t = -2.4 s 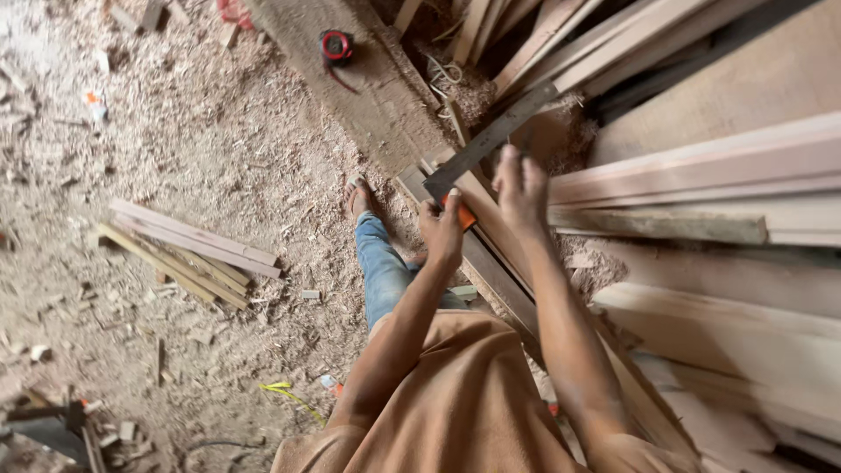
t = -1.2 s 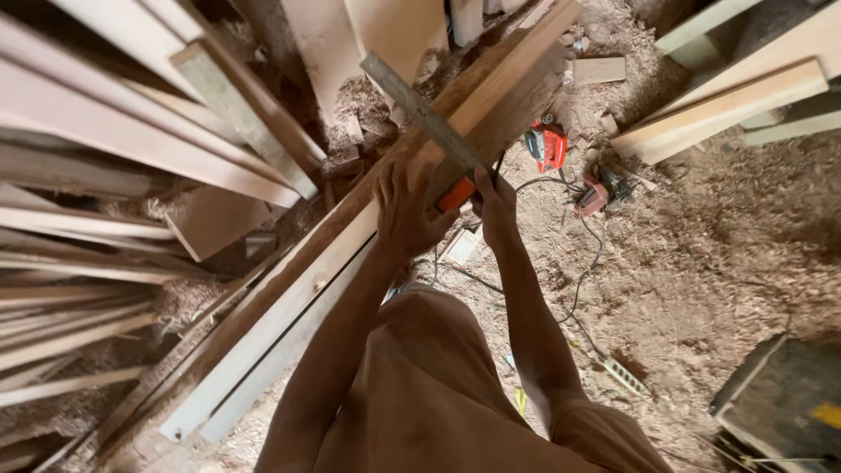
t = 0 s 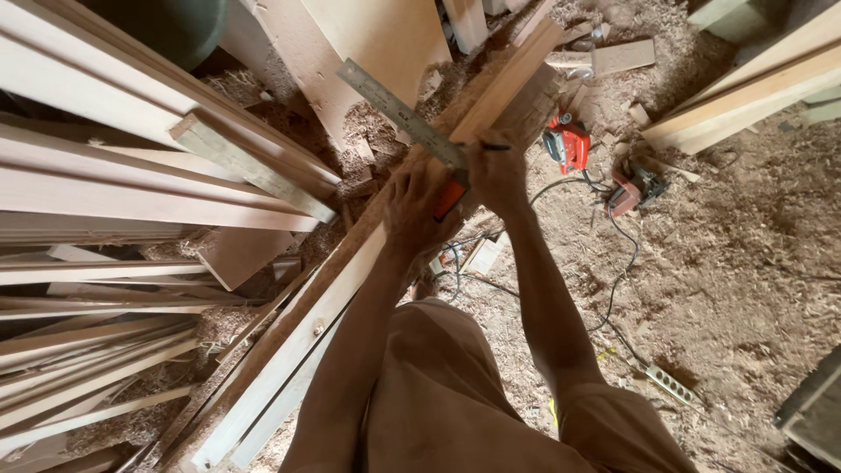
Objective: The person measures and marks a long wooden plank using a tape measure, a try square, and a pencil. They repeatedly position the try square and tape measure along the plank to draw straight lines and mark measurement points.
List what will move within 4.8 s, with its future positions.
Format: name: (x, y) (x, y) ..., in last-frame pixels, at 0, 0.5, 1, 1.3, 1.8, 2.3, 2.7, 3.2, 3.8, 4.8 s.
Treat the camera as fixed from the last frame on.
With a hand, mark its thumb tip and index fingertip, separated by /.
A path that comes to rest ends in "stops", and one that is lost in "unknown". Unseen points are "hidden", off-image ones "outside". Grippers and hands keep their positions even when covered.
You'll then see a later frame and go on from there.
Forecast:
try square with orange handle: (423, 134) (428, 137) (557, 129) (592, 125) (578, 115) (472, 145) (244, 392) outside (187, 452) (187, 452)
red and black tape measure: outside outside outside outside outside outside outside outside outside (252, 438)
dark pencil: (486, 147) (540, 170) (586, 190) (616, 198) (611, 191) (533, 208) (380, 324) (211, 452) (205, 445) (557, 71)
long wooden plank: (388, 230) (389, 230) (389, 234) (407, 258) (411, 245) stops
left hand: (455, 209)/(448, 168) (461, 209)/(450, 169) (357, 299)/(330, 277) (364, 328)/(341, 313) (375, 309)/(345, 291) (304, 344)/(293, 341) (302, 408)/(274, 395) outside outside (230, 442)/(230, 441)
right hand: (471, 134)/(472, 140) (491, 161)/(490, 161) (558, 184)/(557, 188) (592, 183)/(591, 185) (590, 178)/(587, 188) (500, 211)/(502, 211) (275, 395)/(285, 387) outside/(214, 463) (194, 463)/(210, 448) (524, 84)/(531, 93)

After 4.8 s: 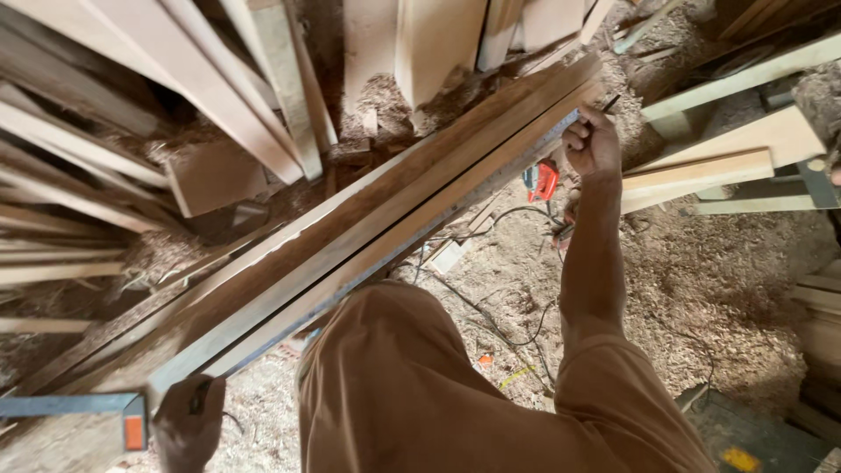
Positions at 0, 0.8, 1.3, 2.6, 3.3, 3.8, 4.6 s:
red and black tape measure: (198, 397) (311, 306) (308, 295) (318, 295) (154, 414) (113, 429) (102, 422)
dark pencil: (608, 105) (630, 58) (567, 91) (569, 79) (451, 129) (192, 335) (179, 346)
left hand: (220, 378)/(215, 379) (321, 291)/(313, 299) (321, 284)/(309, 292) (326, 286)/(312, 295) (168, 393)/(155, 400) (153, 392)/(148, 392) (162, 375)/(167, 369)
right hand: (580, 108)/(583, 116) (616, 63)/(614, 76) (545, 103)/(542, 115) (547, 93)/(544, 104) (423, 135)/(418, 149) (171, 359)/(179, 356) (157, 373)/(161, 370)

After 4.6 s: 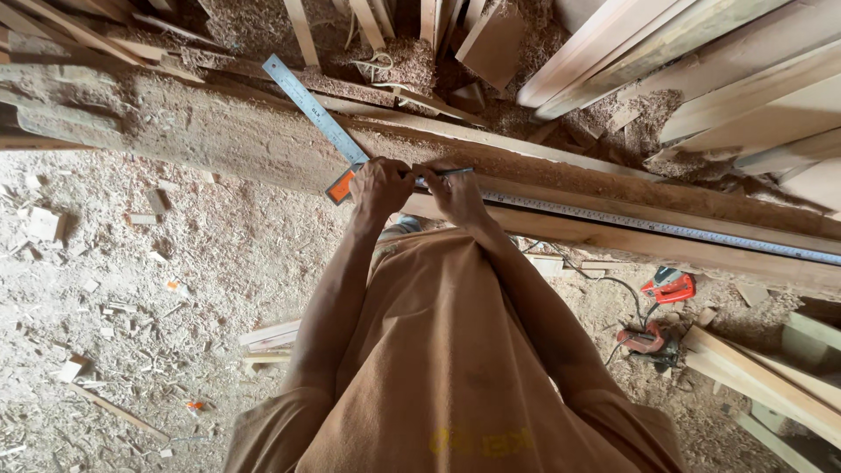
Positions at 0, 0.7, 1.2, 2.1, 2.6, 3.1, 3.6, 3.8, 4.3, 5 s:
try square with orange handle: (326, 124) (326, 124) (326, 124) (326, 124) (326, 124) (321, 122) (371, 220) (355, 246) (344, 140) (339, 144)
red and black tape measure: (398, 173) (400, 174) (401, 174) (341, 168) (285, 180) (231, 191) stops
dark pencil: (451, 172) (452, 173) (458, 164) (544, 237) (539, 233) (509, 220) (464, 197) (523, 203) (653, 261) (668, 254)
long wooden plank: (624, 213) (624, 213) (624, 213) (624, 213) (624, 213) (624, 213) (624, 213) (642, 219) (596, 213) (584, 206)
left hand: (409, 174)/(409, 171) (409, 173)/(410, 175) (408, 174)/(408, 177) (358, 161)/(359, 164) (315, 142)/(277, 132) (367, 172)/(347, 162) (415, 190)/(425, 201) (414, 224)/(408, 231) (384, 174)/(376, 184) (389, 171)/(369, 183)
right hand: (425, 174)/(418, 172) (429, 174)/(424, 170) (435, 170)/(429, 173) (512, 196)/(514, 187) (509, 200)/(510, 192) (488, 204)/(485, 195) (466, 206)/(464, 194) (523, 214)/(529, 192) (655, 261)/(654, 222) (676, 247)/(668, 227)

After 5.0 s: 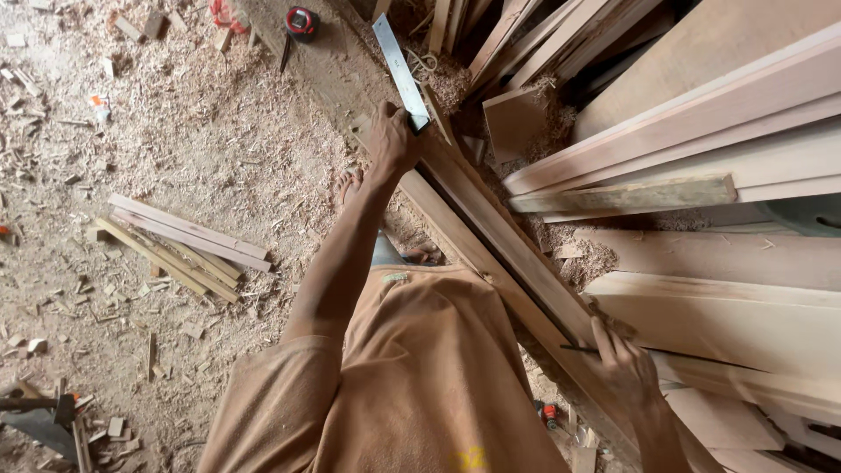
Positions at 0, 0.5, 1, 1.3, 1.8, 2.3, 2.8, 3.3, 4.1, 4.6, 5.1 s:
try square with orange handle: (405, 81) (344, 105) (369, 168) (377, 150) (381, 126) (379, 122) (388, 125) (418, 109) (592, 252) outside outside
dark pencil: (580, 348) (541, 356) (433, 234) (407, 188) (408, 194) (405, 195) (437, 114) (345, 138) (523, 382) outside outside
long wooden plank: (539, 279) (505, 287) (481, 309) (475, 293) (471, 265) (467, 269) (506, 320) (506, 320) (506, 320) (489, 308) (504, 317)
left hand: (430, 129)/(406, 127) (376, 143)/(359, 145) (364, 207)/(366, 206) (370, 186)/(374, 185) (371, 163)/(372, 169) (369, 160)/(374, 168) (377, 160)/(376, 167) (381, 169)/(377, 174) (521, 317)/(545, 308) (556, 380)/(585, 360) (548, 395)/(580, 373)
right hand: (588, 346)/(593, 326) (542, 361)/(544, 343) (435, 239)/(440, 226) (411, 197)/(416, 188) (414, 197)/(417, 183) (412, 197)/(416, 183) (412, 127)/(412, 141) (347, 130)/(354, 137) (556, 316)/(545, 315) outside outside

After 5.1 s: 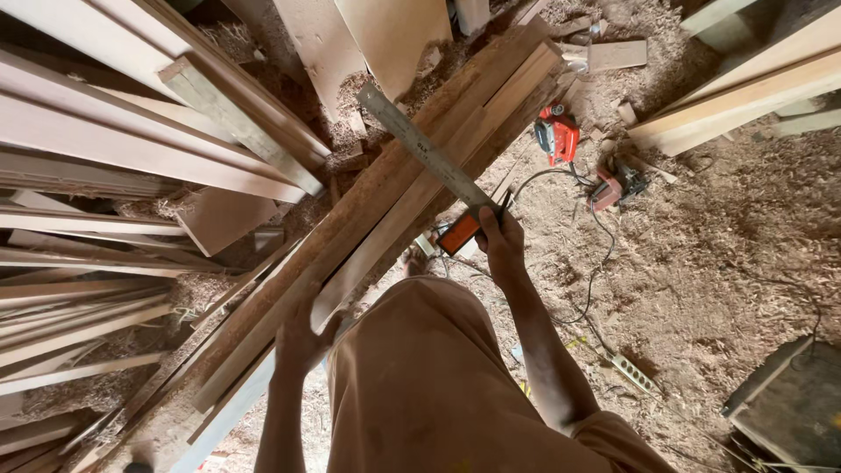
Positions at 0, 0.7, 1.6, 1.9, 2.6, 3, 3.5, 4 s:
try square with orange handle: (440, 168) (348, 227) (351, 215) (353, 213) (359, 215) (356, 220) (500, 171) (406, 138)
dark pencil: (505, 205) (415, 247) (412, 244) (412, 244) (418, 239) (416, 257) (540, 226) (464, 212)
long wooden plank: (374, 247) (363, 273) (356, 276) (359, 273) (355, 282) (351, 289) (370, 271) (367, 264)
left hand: (345, 314)/(317, 280) (394, 295)/(378, 248) (393, 290)/(382, 252) (394, 290)/(383, 252) (394, 295)/(382, 255) (394, 294)/(381, 256) (293, 378)/(266, 357) (307, 353)/(280, 335)
right hand: (484, 209)/(477, 217) (403, 258)/(397, 260) (396, 253)/(392, 259) (396, 253)/(392, 259) (394, 239)/(394, 234) (413, 251)/(413, 255) (512, 225)/(513, 230) (439, 212)/(442, 212)

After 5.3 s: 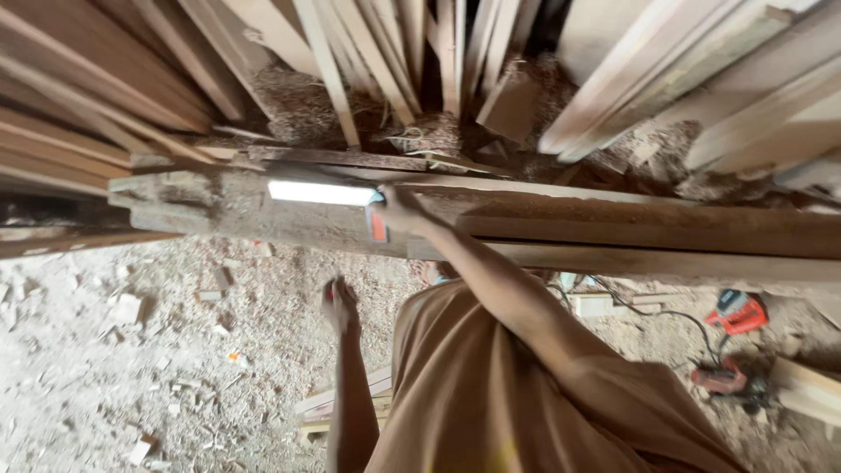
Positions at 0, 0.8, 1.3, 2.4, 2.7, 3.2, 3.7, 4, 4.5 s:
red and black tape measure: (334, 289) hidden hidden hidden hidden (440, 241) (446, 249) (618, 309) (540, 277)
dark pencil: hidden hidden (608, 216) (641, 253) (639, 255) (654, 253) (675, 260) (817, 302) outside
long wooden plank: (631, 234) (626, 239) (648, 232) (628, 262) (625, 263) (649, 257) (647, 252) (655, 257) (655, 257)
left hand: (340, 276)/(347, 279) (453, 214)/(445, 211) (475, 225)/(466, 199) (416, 252)/(405, 221) (418, 250)/(412, 223) (440, 254)/(434, 224) (460, 260)/(444, 212) (631, 308)/(608, 243) (491, 271)/(473, 258)
right hand: (373, 206)/(376, 190) (575, 234)/(571, 217) (619, 231)/(619, 216) (647, 282)/(660, 244) (651, 259)/(658, 249) (669, 262)/(670, 248) (663, 268)/(678, 250) (601, 305)/(595, 297) outside

